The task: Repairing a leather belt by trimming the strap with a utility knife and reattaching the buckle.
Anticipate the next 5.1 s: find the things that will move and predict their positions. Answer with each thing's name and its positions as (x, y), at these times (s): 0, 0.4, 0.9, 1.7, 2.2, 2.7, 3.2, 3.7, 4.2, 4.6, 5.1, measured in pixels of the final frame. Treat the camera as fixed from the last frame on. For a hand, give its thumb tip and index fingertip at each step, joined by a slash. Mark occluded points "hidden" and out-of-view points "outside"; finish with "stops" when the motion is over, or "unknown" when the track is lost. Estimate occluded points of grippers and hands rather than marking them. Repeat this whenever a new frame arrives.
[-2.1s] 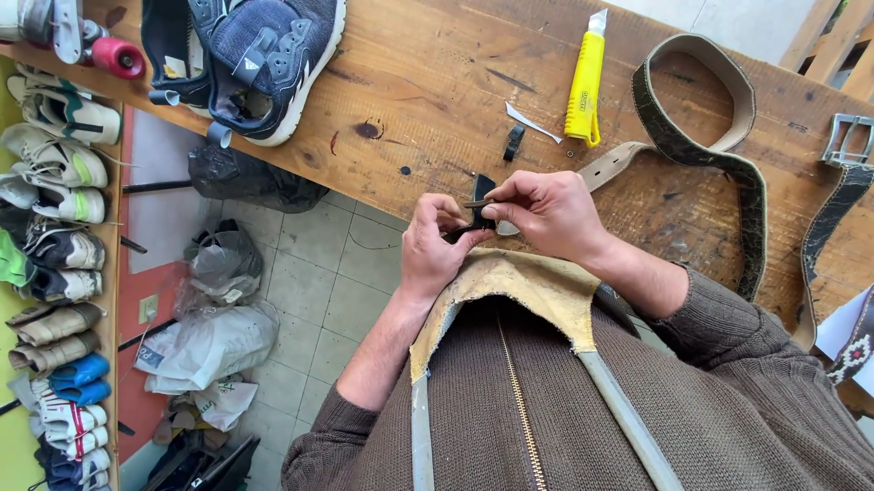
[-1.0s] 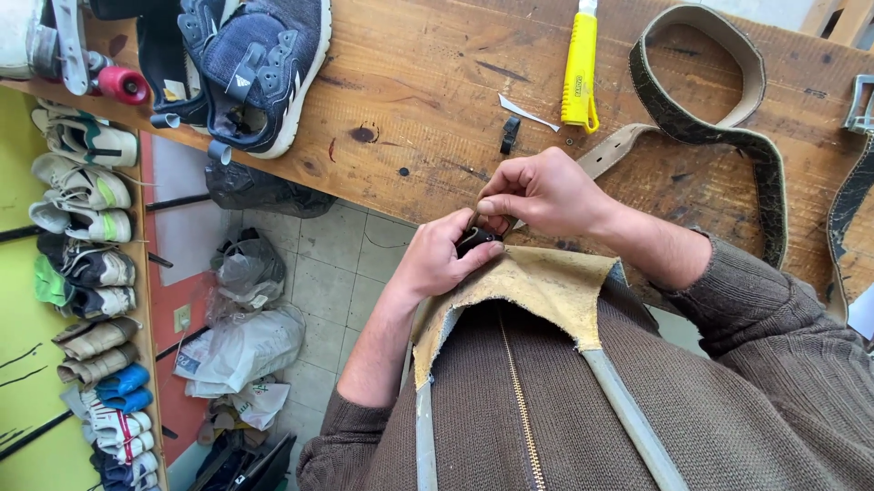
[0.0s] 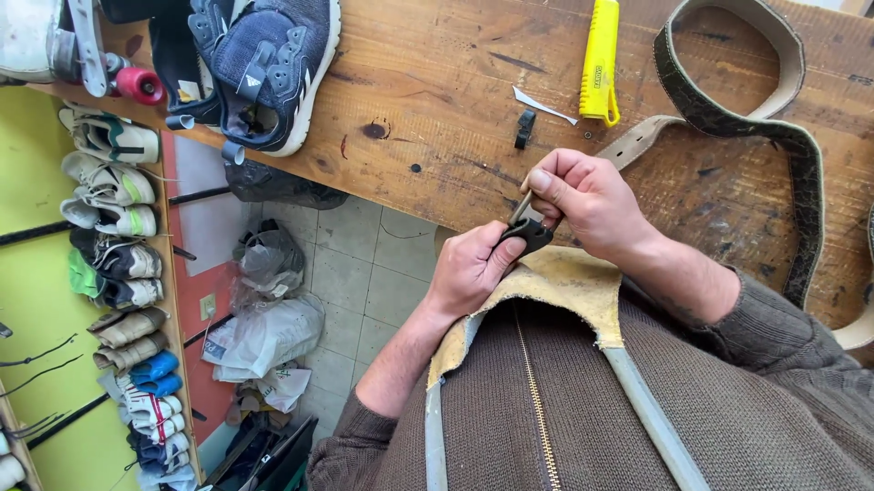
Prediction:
black leather belt with metal buckle: (529, 232) (526, 232) (509, 224) (501, 224) (494, 229) (508, 221) (507, 210) (503, 211) (482, 199) (484, 203) (493, 203)
left hand: (517, 237)/(508, 251) (517, 238)/(509, 256) (531, 242)/(504, 203) (508, 238)/(501, 184) (501, 240)/(500, 189) (515, 230)/(520, 226) (505, 213)/(508, 237) (503, 216)/(503, 243) (480, 198)/(494, 217) (480, 203)/(494, 219) (489, 203)/(502, 222)
right hand: (529, 172)/(530, 192) (535, 171)/(540, 189) (515, 163)/(524, 176) (509, 164)/(516, 180) (509, 170)/(513, 184) (503, 173)/(507, 183) (515, 194)/(517, 180) (512, 167)/(517, 168) (501, 179)/(499, 158) (495, 193)/(492, 159) (499, 177)/(506, 168)

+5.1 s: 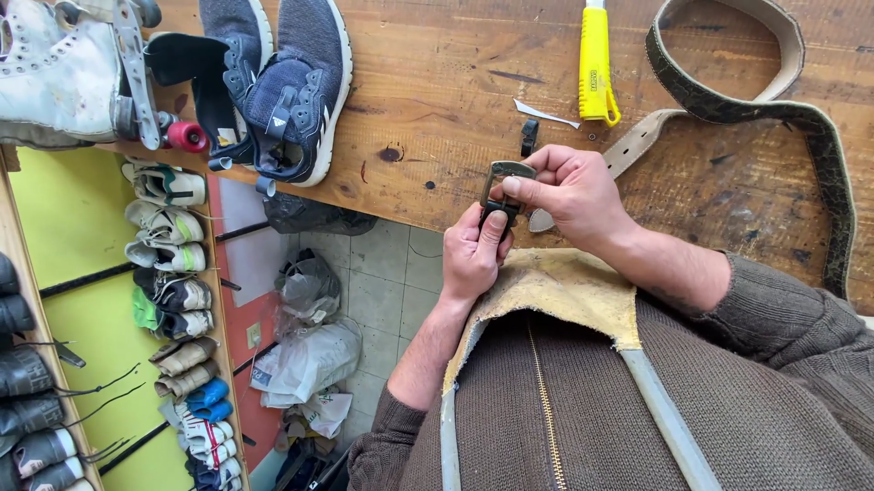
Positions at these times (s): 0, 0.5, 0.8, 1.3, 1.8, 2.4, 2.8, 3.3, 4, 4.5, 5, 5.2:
black leather belt with metal buckle: (501, 207) (465, 208) (465, 223) (482, 240) (457, 251) (375, 294) (372, 311) (506, 207) (585, 217) (687, 223) stops
small black belt keeper loop: (529, 138) (529, 138) (529, 138) (529, 138) (529, 138) (529, 138) (529, 138) (529, 138) (529, 138) (523, 147) (506, 204) (507, 216)
left hand: (498, 208)/(512, 226) (458, 210)/(477, 204) (429, 202)/(437, 182) (430, 245)/(431, 220) (403, 240)/(416, 226) (202, 301)/(215, 284) (53, 319)/(63, 302) (123, 172)/(148, 146) (383, 109)/(361, 105) (361, 139)/(346, 124) (500, 214)/(496, 191) (505, 227)/(504, 206)
right hand: (503, 182)/(510, 173) (509, 143)/(485, 156) (470, 218)/(454, 232) (476, 262)/(473, 269) (470, 277)/(468, 276) (447, 331)/(453, 328) (594, 387)/(608, 391) unknown

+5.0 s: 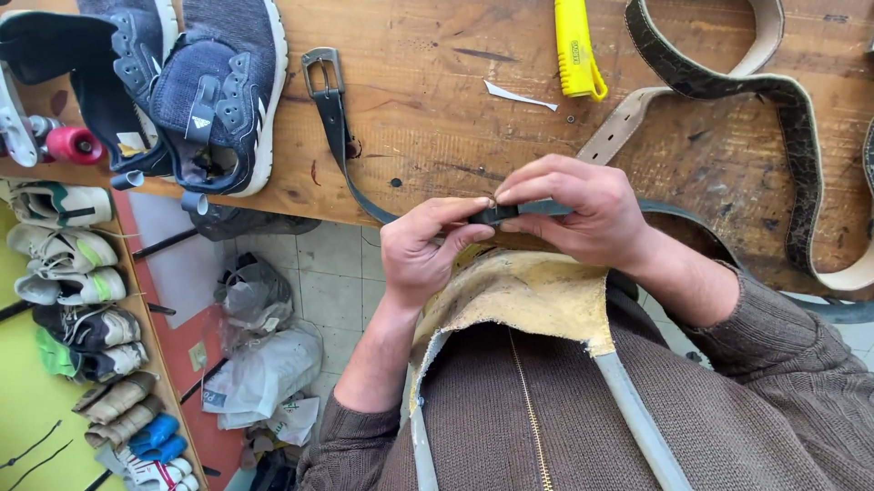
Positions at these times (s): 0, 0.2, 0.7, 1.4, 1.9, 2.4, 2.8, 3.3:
small black belt keeper loop: (494, 214) (498, 229) (493, 232) (494, 193) (536, 212) (656, 367) outside outside
left hand: (487, 224)/(481, 200) (495, 239)/(492, 217) (494, 242)/(486, 222) (482, 202)/(482, 198) (523, 221)/(521, 215) (643, 365)/(637, 359) outside/(851, 485) outside
right hand: (502, 218)/(499, 196) (507, 231)/(507, 219) (508, 227)/(503, 222) (592, 281)/(582, 255) outside outside outside outside

